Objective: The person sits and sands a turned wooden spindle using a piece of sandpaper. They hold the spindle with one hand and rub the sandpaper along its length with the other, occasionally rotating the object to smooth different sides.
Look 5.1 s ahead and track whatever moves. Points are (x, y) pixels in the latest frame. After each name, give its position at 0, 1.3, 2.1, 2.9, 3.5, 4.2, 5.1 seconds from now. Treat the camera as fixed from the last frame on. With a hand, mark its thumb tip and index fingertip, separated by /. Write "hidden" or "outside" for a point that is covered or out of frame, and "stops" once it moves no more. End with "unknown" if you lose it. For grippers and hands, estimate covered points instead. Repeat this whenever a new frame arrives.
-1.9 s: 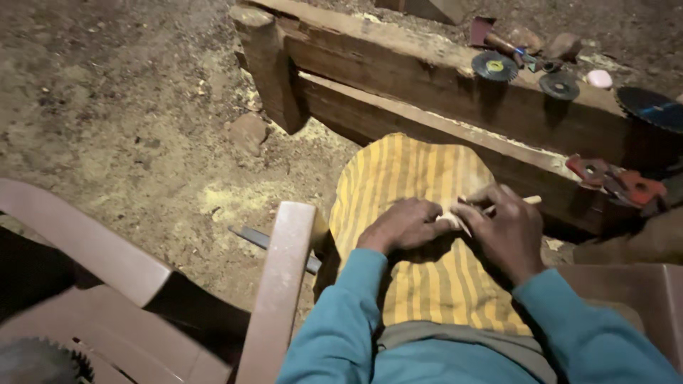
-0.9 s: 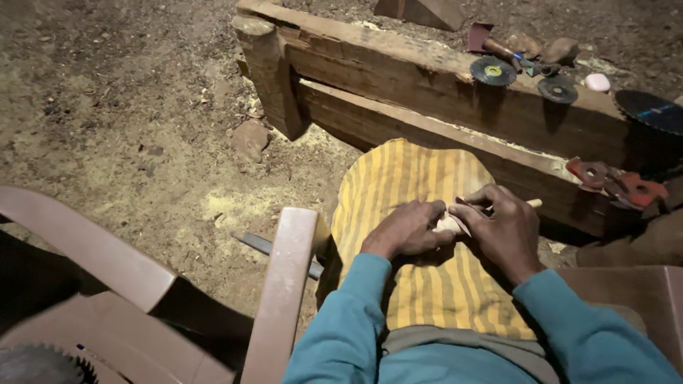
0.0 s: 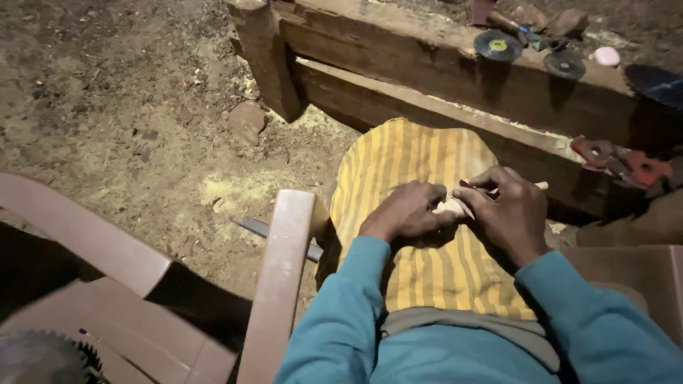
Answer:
folded piece of sandpaper: (464, 198) (464, 199) (464, 215) (466, 208) (465, 214) stops
left hand: (455, 217)/(444, 204) (455, 216)/(441, 214) (452, 213)/(442, 213) (454, 212)/(438, 219) (453, 218)/(439, 203) (451, 220)/(439, 202) (453, 218)/(445, 206)
right hand: (459, 192)/(477, 186) (457, 192)/(476, 186) (458, 207)/(477, 202) (460, 195)/(479, 192) (458, 203)/(474, 197) stops

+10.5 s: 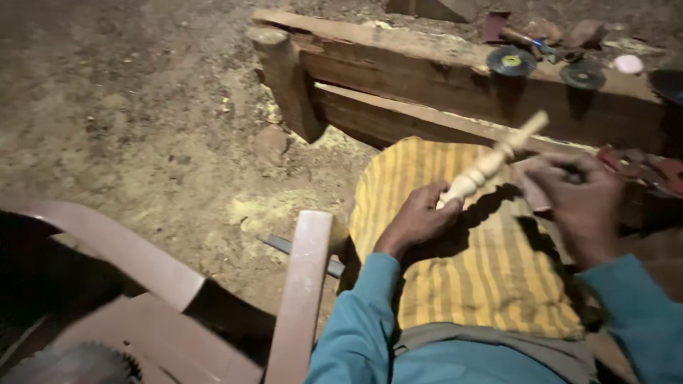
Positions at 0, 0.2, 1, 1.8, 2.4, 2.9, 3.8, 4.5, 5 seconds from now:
turned wooden spindle: (472, 179) (444, 145) (449, 122) (449, 119) (447, 120) (458, 107) (455, 112) (455, 116) (474, 208)
folded piece of sandpaper: (531, 188) (547, 181) (534, 186) (528, 187) (519, 187) (515, 187) (523, 188) (522, 183) (548, 180)
left hand: (463, 202)/(459, 194) (447, 175)/(445, 150) (440, 135)/(453, 133) (456, 142)/(450, 126) (436, 133)/(451, 124) (437, 130)/(449, 103) (457, 132)/(461, 129) (460, 140)/(457, 136) (466, 224)/(456, 201)
right hand: (534, 168)/(541, 162) (552, 164)/(546, 163) (538, 166)/(532, 167) (533, 170)/(527, 169) (525, 183)/(523, 171) (521, 181)/(518, 170) (535, 178)/(522, 171) (539, 173)/(523, 175) (556, 176)/(548, 171)

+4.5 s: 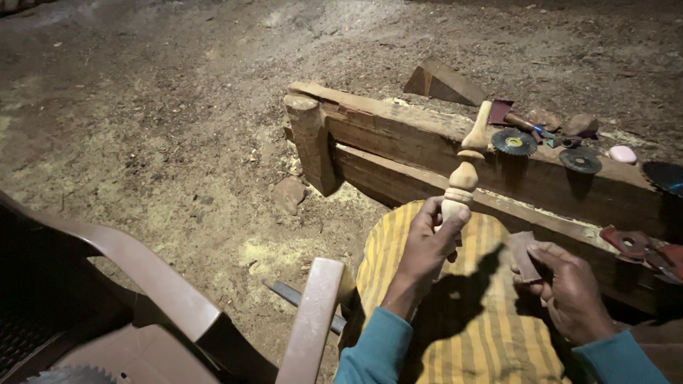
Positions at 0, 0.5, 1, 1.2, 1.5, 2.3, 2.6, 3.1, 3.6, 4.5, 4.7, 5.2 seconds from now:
turned wooden spindle: (460, 191) (477, 275) (464, 285) (461, 284) (462, 285) (467, 286) (467, 286) (468, 286) stops
folded piece of sandpaper: (524, 256) (548, 255) (492, 280) (487, 281) (486, 289) (479, 276) (480, 274) (486, 286) (486, 280) (484, 284) (484, 273) (486, 276)
left hand: (464, 212)/(461, 207) (469, 291)/(460, 267) (474, 301)/(456, 279) (473, 300)/(454, 279) (474, 299)/(454, 278) (473, 299)/(457, 281) (475, 299)/(455, 283) (472, 298)/(458, 281) (483, 303)/(458, 287) stops
right hand: (539, 248)/(525, 248) (555, 253)/(548, 246) (491, 281)/(500, 274) (490, 279)/(497, 271) (484, 279)/(489, 274) (477, 267)/(486, 268) (477, 269)/(484, 274) (482, 277)/(492, 277) (480, 272)/(489, 276) (482, 277)/(494, 279) stops

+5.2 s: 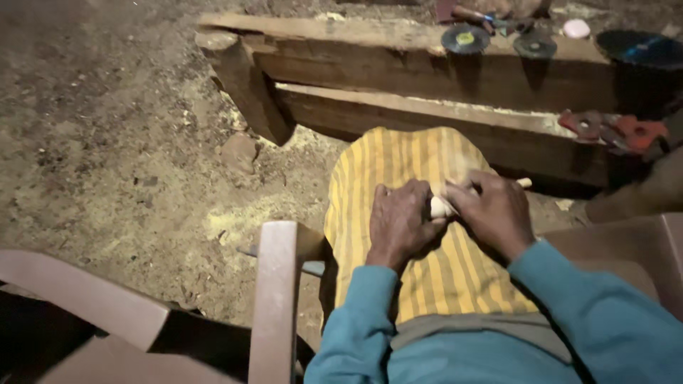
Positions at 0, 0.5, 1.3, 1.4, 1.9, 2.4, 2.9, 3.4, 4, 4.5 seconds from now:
turned wooden spindle: (438, 207) (436, 218) (441, 218) (441, 220) (441, 210) (442, 217) (439, 215) stops
folded piece of sandpaper: (450, 195) (456, 212) (451, 194) (455, 208) (450, 196) (457, 209) (450, 201) (449, 203) (449, 209) (444, 197)
left hand: (445, 223)/(426, 210) (455, 228)/(428, 222) (454, 231)/(434, 225) (453, 231)/(433, 225) (449, 228)/(433, 220) (451, 228)/(432, 217) (457, 230)/(431, 223) (448, 229)/(425, 222) (442, 226)/(421, 222) (447, 224)/(426, 218)

